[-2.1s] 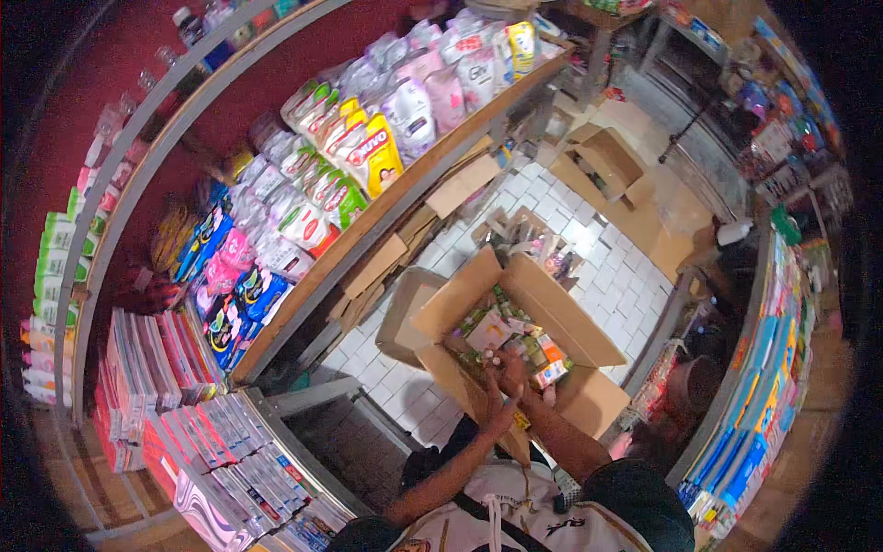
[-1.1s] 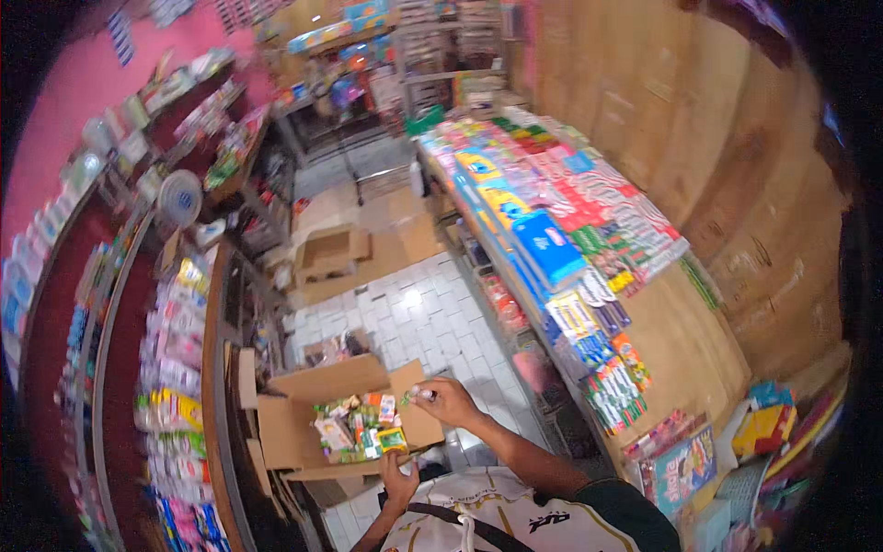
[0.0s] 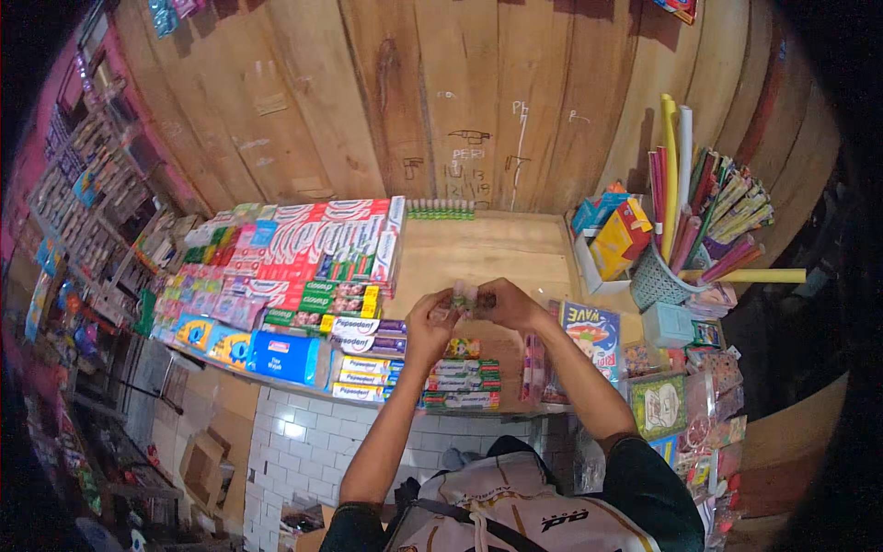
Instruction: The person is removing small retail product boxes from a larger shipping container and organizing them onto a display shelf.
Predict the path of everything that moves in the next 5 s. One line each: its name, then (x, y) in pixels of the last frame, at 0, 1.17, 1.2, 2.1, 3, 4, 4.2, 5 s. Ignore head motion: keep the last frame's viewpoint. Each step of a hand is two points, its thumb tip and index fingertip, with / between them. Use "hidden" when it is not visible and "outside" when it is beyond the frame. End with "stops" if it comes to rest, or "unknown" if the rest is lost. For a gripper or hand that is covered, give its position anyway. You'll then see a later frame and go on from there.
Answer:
small green bottle with pale cap: (470, 297) (488, 219) (487, 219) (484, 217) (486, 213) hidden hidden hidden
small green bottle with pale cap: (457, 298) (479, 219) (480, 219) (479, 214) (479, 213) hidden hidden hidden
left hand: (459, 309)/(451, 292) (481, 224)/(478, 216) (481, 224)/(477, 217) (483, 222)/(473, 218) (477, 231)/(471, 226) (377, 516)/(379, 513) outside outside
right hand: (472, 317)/(475, 306) (485, 227)/(485, 222) (484, 227)/(484, 221) (483, 224)/(480, 215) (491, 221)/(490, 206) (366, 480)/(357, 469) (364, 538)/(360, 531) outside

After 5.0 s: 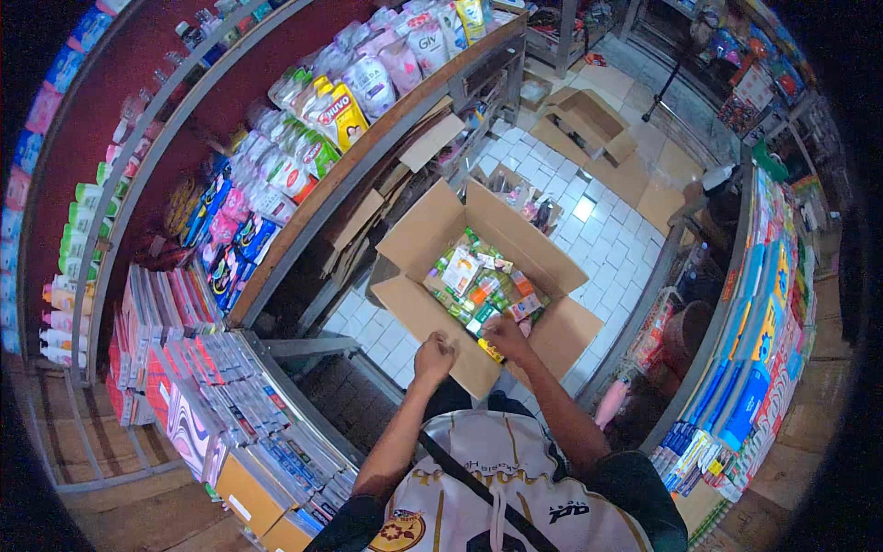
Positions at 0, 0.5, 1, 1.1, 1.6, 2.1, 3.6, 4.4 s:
small green bottle with pale cap: hidden hidden hidden hidden hidden (434, 274) (618, 362) (675, 542)
small green bottle with pale cap: hidden hidden hidden hidden hidden (445, 272) (628, 376) outside
left hand: (451, 344)/(444, 337) (450, 302)/(451, 306) (433, 287)/(446, 284) (433, 286)/(446, 283) (434, 283)/(445, 283) (444, 274)/(439, 278) (606, 371)/(612, 350) (665, 534)/(677, 529)
right hand: (480, 332)/(482, 327) (447, 301)/(450, 297) (448, 282)/(452, 278) (452, 281)/(457, 278) (446, 281)/(453, 274) (448, 290)/(447, 274) (613, 382)/(620, 365) (656, 549)/(672, 543)

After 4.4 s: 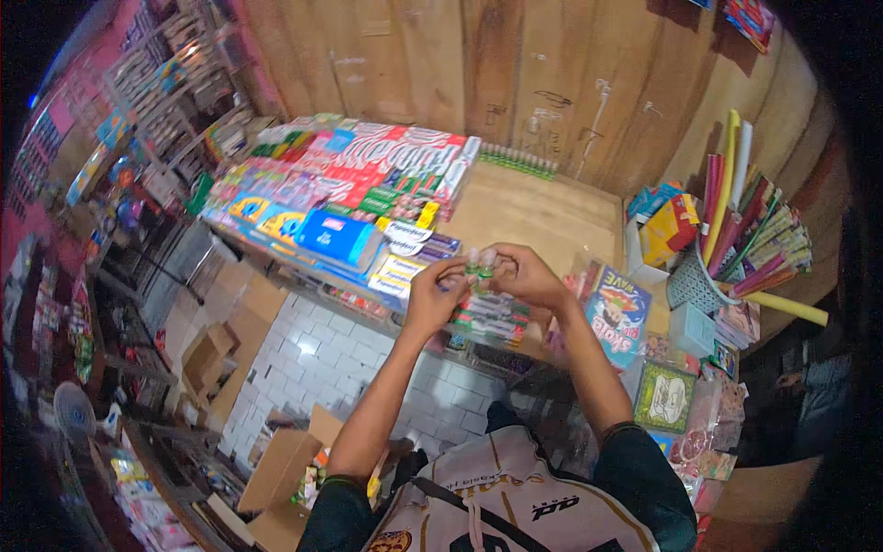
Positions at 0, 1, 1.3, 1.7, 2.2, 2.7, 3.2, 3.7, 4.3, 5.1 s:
small green bottle with pale cap: (472, 265) (558, 185) (555, 184) (559, 176) (559, 174) (559, 174) hidden hidden hidden hidden
small green bottle with pale cap: (487, 265) (566, 185) (563, 181) (564, 180) (563, 180) (568, 169) hidden hidden hidden hidden
left hand: (472, 279)/(466, 262) (558, 192)/(555, 187) (559, 193)/(550, 185) (565, 185)/(561, 186) (560, 200)/(550, 194) (545, 221)/(543, 210) (409, 368)/(403, 360) (348, 485)/(347, 485) (350, 517)/(357, 520) (345, 502)/(343, 508)
right hand: (487, 287)/(479, 264) (561, 192)/(562, 184) (558, 186)/(558, 180) (559, 187)/(557, 177) (563, 188)/(563, 173) (565, 198)/(568, 184) (453, 313)/(443, 299) (365, 450)/(359, 446) (357, 479)/(357, 479) (324, 489)/(320, 483)

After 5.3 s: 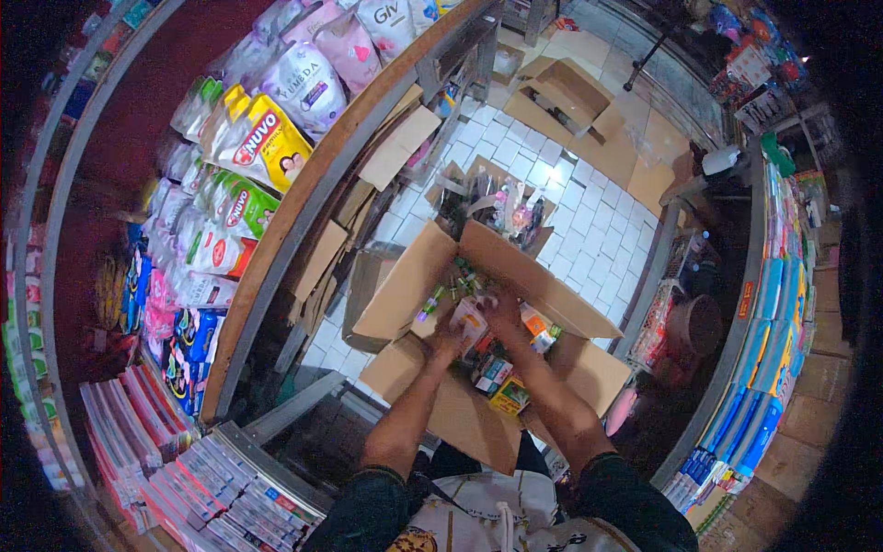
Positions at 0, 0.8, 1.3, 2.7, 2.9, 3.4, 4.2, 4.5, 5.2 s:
small green bottle with pale cap: hidden hidden hidden (548, 411) (582, 443) (636, 500) outside outside (674, 542)
small green bottle with pale cap: hidden hidden hidden (567, 423) (591, 449) (641, 514) outside outside (671, 548)
left hand: (465, 329)/(455, 312) (455, 314)/(456, 309) (449, 317)/(447, 310) (551, 421)/(550, 402) (580, 453)/(583, 438) (628, 509)/(639, 496) outside outside (664, 545)/(675, 535)
right hand: (485, 298)/(490, 285) (447, 296)/(452, 290) (445, 313)/(455, 302) (571, 439)/(575, 430) (586, 463)/(592, 451) (629, 521)/(638, 511) outside outside (673, 545)/(675, 545)

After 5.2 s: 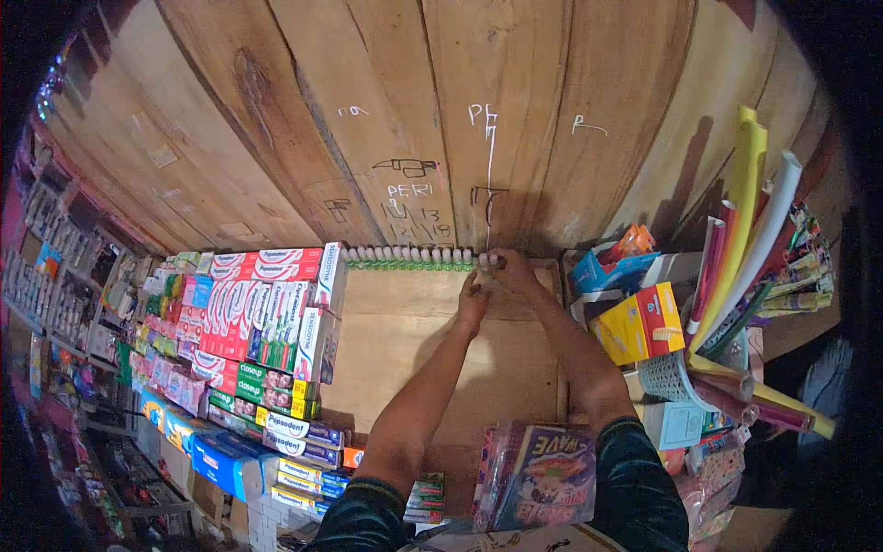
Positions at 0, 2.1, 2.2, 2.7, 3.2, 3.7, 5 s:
left hand: (490, 291)/(474, 270) outside outside outside outside outside outside
right hand: (486, 270)/(488, 255) outside outside outside outside outside outside

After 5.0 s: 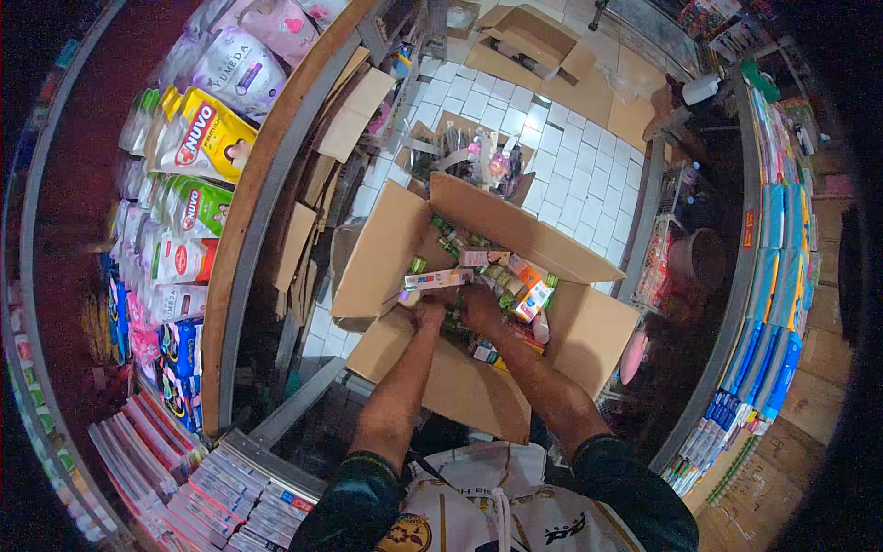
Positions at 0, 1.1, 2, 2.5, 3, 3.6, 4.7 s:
small pink product box: (476, 258) (476, 258) (491, 279) (525, 280) (516, 275) (518, 269) hidden
small orange product box: hidden hidden (471, 296) (471, 296) (473, 292) (464, 286) (487, 312)
left hand: (443, 296)/(435, 288) (463, 295)/(452, 290) (442, 300)/(442, 297) (443, 291)/(445, 287) (468, 310)/(453, 295) (453, 300)/(441, 291) (531, 390)/(532, 377)
right hand: (464, 313)/(463, 297) (482, 271)/(492, 245) (503, 286)/(500, 264) (519, 288)/(529, 275) (509, 281)/(525, 282) (498, 299)/(493, 285) (533, 413)/(534, 404)

